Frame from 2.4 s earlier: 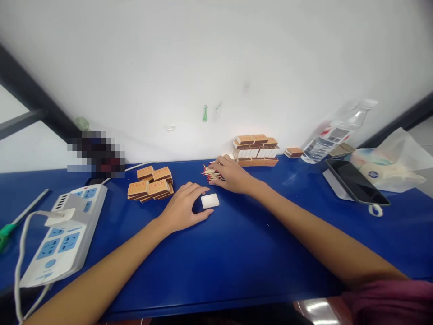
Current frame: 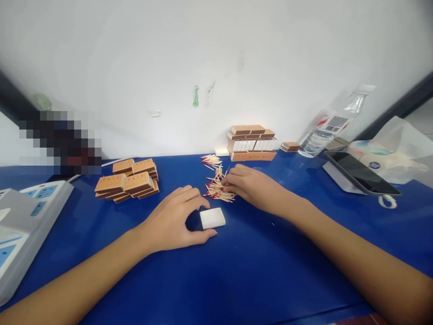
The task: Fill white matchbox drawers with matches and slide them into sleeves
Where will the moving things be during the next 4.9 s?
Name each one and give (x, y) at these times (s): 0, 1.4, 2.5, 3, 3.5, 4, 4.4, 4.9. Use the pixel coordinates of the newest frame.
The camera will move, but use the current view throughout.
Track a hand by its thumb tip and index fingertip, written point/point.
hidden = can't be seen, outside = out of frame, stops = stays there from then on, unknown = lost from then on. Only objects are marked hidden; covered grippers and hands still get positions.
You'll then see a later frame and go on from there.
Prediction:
bunch of red-tipped matches: (221, 192) (216, 192) (211, 211) (210, 211) (211, 212) (214, 216) hidden hidden
left hand: (214, 231)/(209, 211) (212, 217)/(207, 207) (213, 218)/(209, 208) (215, 219)/(207, 208) (217, 223)/(208, 210) (215, 225)/(210, 214) stops
right hand: (226, 187)/(224, 189) (222, 195)/(228, 197) (211, 210)/(212, 202) (218, 209)/(226, 212) (217, 210)/(220, 214) (217, 213)/(220, 215) (240, 197)/(243, 191) (225, 200)/(228, 196)

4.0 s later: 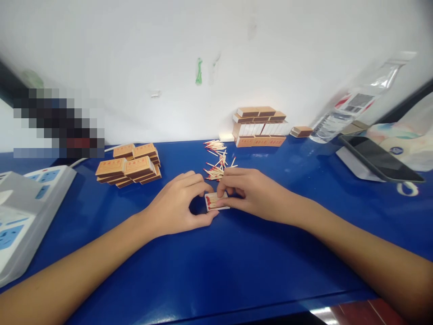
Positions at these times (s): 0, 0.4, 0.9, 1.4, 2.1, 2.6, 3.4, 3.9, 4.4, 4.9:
small bunch of matches: hidden (228, 181) (226, 181) (226, 182) (227, 185) (223, 184) (225, 188) (221, 178) (217, 193) (216, 195)
right hand: (220, 198)/(223, 200) (245, 183)/(247, 177) (228, 186)/(232, 182) (228, 183)/(235, 181) (238, 179)/(245, 182) (225, 186)/(228, 186) (227, 188)/(232, 192) (230, 177)/(233, 181) (220, 195)/(224, 193) (223, 194)/(230, 196)

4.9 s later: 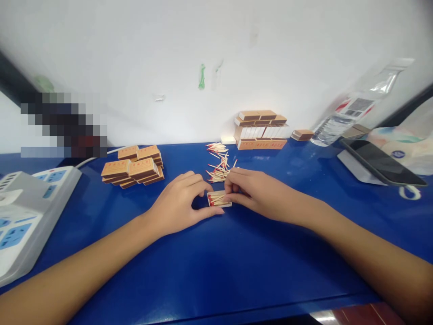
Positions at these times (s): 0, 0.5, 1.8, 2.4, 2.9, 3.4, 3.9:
a few red-tipped matches: hidden hidden (238, 185) (231, 186) (231, 185) (220, 180) (222, 184)
right hand: (225, 195)/(232, 197) (223, 197)/(233, 200) (243, 178)/(249, 181) (232, 186)/(238, 190) (234, 183)/(239, 185) (222, 187)/(224, 189) (228, 181)/(232, 184)

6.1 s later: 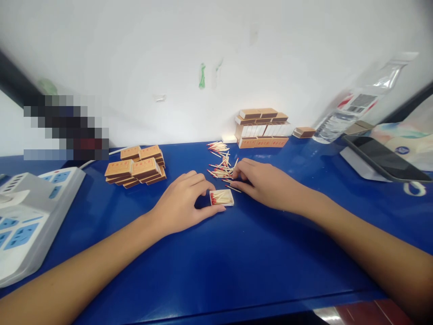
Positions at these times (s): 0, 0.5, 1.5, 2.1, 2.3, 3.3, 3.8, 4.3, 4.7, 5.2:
a few red-tipped matches: (228, 185) (219, 195) hidden hidden hidden hidden hidden hidden hidden hidden
small bundle of matches: hidden hidden (218, 175) (222, 178) (224, 179) (229, 182) stops
right hand: (232, 183)/(238, 182) (226, 191)/(231, 195) (221, 177)/(221, 175) (225, 178)/(231, 180) (227, 179)/(234, 182) (232, 183)/(239, 186) (231, 175)/(238, 181) (233, 167)/(229, 170) (234, 180)/(238, 181) (231, 182)/(240, 184)

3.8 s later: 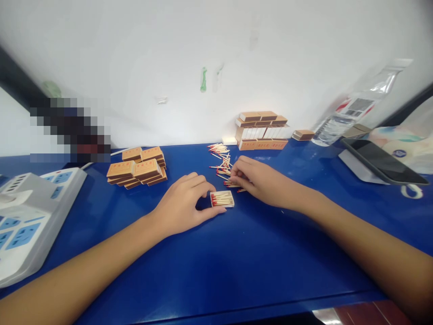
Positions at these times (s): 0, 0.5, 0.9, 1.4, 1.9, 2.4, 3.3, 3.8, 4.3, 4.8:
small bundle of matches: (231, 184) (234, 184) (233, 184) (232, 184) (232, 185) (221, 196) (221, 196) (222, 198) (219, 198) hidden
right hand: (232, 177)/(239, 182) (234, 169)/(229, 171) (235, 181)/(239, 182) (232, 184)/(240, 186) (234, 183)/(242, 187) (226, 197)/(229, 196) (227, 193)/(231, 197) (227, 190)/(229, 195) (223, 196)/(227, 200) (233, 186)/(237, 189)

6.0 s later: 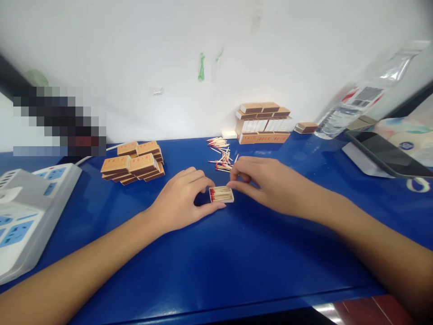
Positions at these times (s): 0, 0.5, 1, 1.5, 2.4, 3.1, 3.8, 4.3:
single red-tipped match: hidden (241, 193) (218, 193) hidden hidden hidden hidden hidden
right hand: (231, 183)/(238, 186) (242, 194)/(250, 193) (220, 193)/(226, 195) (239, 184)/(245, 184) (227, 181)/(229, 181) (226, 178)/(231, 181) (236, 165)/(237, 169) (234, 179)/(233, 182)

